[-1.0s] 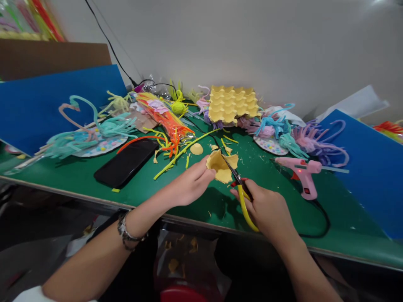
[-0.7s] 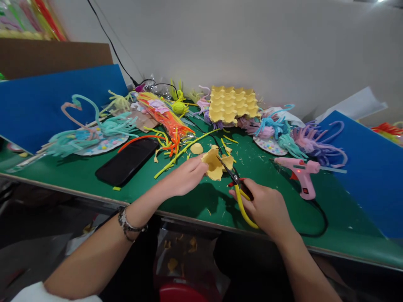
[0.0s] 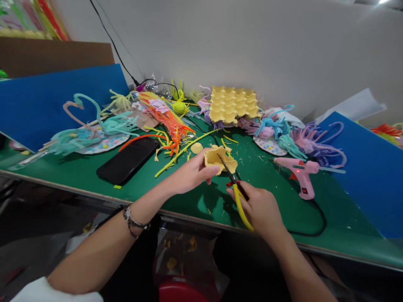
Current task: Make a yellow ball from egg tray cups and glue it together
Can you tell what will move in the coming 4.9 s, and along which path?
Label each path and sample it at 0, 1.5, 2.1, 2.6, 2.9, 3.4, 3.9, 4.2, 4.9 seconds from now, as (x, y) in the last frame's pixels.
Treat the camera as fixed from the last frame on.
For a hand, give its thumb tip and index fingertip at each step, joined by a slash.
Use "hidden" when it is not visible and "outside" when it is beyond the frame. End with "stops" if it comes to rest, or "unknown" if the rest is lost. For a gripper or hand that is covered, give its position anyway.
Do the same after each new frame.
yellow-handled scissors: (235, 185) (236, 188) (237, 188) (240, 188) (242, 190) (242, 190) (240, 186) stops
yellow egg tray cup: (216, 160) (221, 165) (222, 165) (219, 166) (221, 171) (223, 176) (221, 163) (222, 168) (219, 161)
left hand: (225, 168)/(223, 160) (225, 172)/(227, 169) (223, 170)/(222, 171) (216, 171)/(226, 163) (221, 177)/(231, 167) (222, 182)/(231, 173) (227, 168)/(227, 166) (223, 177)/(224, 174) (228, 172)/(222, 165)
right hand: (227, 186)/(234, 195) (230, 184)/(234, 194) (230, 188)/(234, 192) (232, 186)/(237, 195) (232, 189)/(237, 188) (233, 189)/(239, 187) (230, 188)/(230, 191) (228, 185)/(233, 193) (229, 185)/(233, 194)

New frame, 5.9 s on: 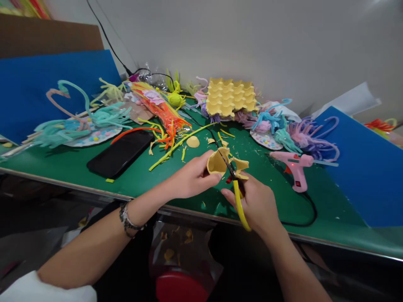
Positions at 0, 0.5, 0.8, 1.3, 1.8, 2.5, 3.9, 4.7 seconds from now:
left hand: (221, 175)/(223, 168) (225, 167)/(217, 171) (222, 167)/(222, 166) (216, 163)/(217, 166) (218, 171)/(213, 169) (225, 171)/(219, 160) (229, 181)/(228, 169) (226, 180)/(225, 173)
right hand: (220, 184)/(228, 182) (224, 184)/(227, 182) (221, 181)/(228, 180) (224, 181)/(230, 182) (216, 185)/(225, 181) (222, 179)/(226, 186) (221, 188)/(235, 185) (222, 193)/(237, 189)

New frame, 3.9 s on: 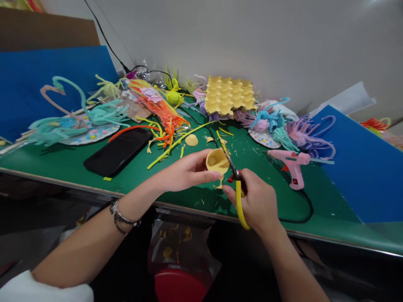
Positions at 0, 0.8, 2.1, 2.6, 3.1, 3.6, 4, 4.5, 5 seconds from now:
yellow egg tray cup: (217, 162) (216, 164) (217, 166) (216, 163) (216, 167) (212, 162) (212, 165) (211, 164) (212, 155)
left hand: (228, 178)/(226, 167) (224, 177)/(223, 170) (223, 166)/(218, 175) (220, 160)/(218, 169) (222, 165)/(217, 176) (214, 151)/(213, 173) (213, 154)/(207, 172) (216, 155)/(206, 172) (220, 161)/(216, 155)
right hand: (220, 185)/(234, 182) (220, 190)/(235, 186) (218, 183)/(234, 191) (221, 185)/(236, 188) (219, 188)/(232, 191) (228, 182)/(240, 190) (215, 191)/(230, 191) (217, 185)/(231, 193) (218, 177)/(231, 191)

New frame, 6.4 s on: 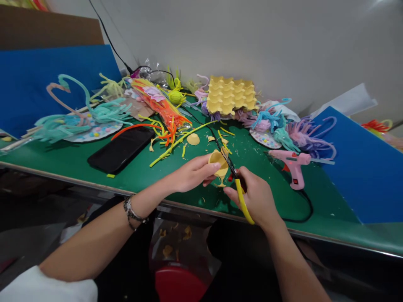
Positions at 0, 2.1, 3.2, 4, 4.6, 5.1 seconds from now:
yellow-handled scissors: (237, 179) (231, 189) (231, 192) (232, 192) (231, 192) (239, 184)
yellow egg tray cup: (219, 164) (210, 179) (202, 175) (203, 179) (204, 181) (206, 170)
left hand: (225, 163)/(215, 173) (217, 165)/(202, 183) (202, 146)/(197, 190) unknown
right hand: (218, 186)/(233, 184) (215, 199)/(231, 194) (217, 196)/(231, 201) (218, 202)/(230, 194) (217, 202)/(229, 196) (224, 192)/(235, 196)

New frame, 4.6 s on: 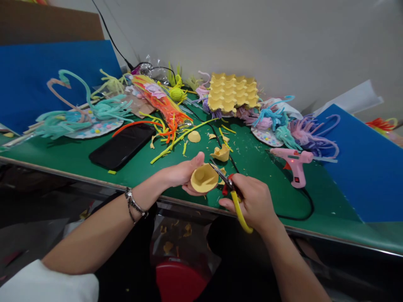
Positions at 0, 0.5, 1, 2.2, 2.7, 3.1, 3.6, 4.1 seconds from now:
yellow-handled scissors: (232, 190) (241, 181) (240, 178) (240, 175) (240, 176) (241, 177) (242, 179) (245, 178)
yellow egg tray cup: (205, 178) (207, 167) (216, 149) (223, 157) (224, 160) (223, 160) (223, 162) (226, 164)
left hand: (206, 151)/(205, 192) (204, 143)/(204, 183) (230, 167)/(215, 145) (231, 167)/(222, 152) (232, 172)/(221, 158) stops
right hand: (218, 199)/(230, 193) (225, 189)/(236, 193) (225, 182)/(235, 184) (224, 176)/(235, 181) (225, 176)/(237, 184) (225, 178)/(239, 184) (226, 181)/(239, 186) (229, 181)/(243, 189)

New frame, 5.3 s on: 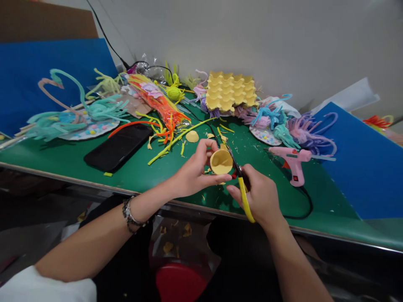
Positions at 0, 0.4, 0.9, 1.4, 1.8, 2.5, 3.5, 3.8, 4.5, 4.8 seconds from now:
yellow-handled scissors: (241, 178) (244, 173) (241, 174) (248, 171) (251, 173) (272, 169) (259, 166) (237, 172) (221, 166) (218, 167)
yellow egg tray cup: (221, 163) (216, 152) (193, 157) (194, 158) (194, 158) hidden (198, 148) hidden hidden hidden
jagged yellow egg tray piece: hidden (222, 154) (222, 154) (222, 154) (222, 154) (240, 149) (234, 163) (211, 145) (198, 141) (195, 142)
left hand: (237, 177)/(217, 156) (216, 163)/(220, 146) (189, 161)/(197, 150) (193, 155)/(198, 157) (192, 156)/(195, 157) (225, 155)/(228, 154) (226, 161)/(229, 150) (206, 135)/(216, 130) (192, 125)/(205, 121) (190, 123)/(204, 124)
right hand: (224, 181)/(242, 186) (230, 174)/(244, 182) (228, 174)/(243, 182) (236, 170)/(247, 180) (239, 171)/(253, 182) (256, 164)/(258, 175) (243, 167)/(246, 172) (226, 175)/(234, 178) (212, 168)/(224, 170) (209, 167)/(223, 173)

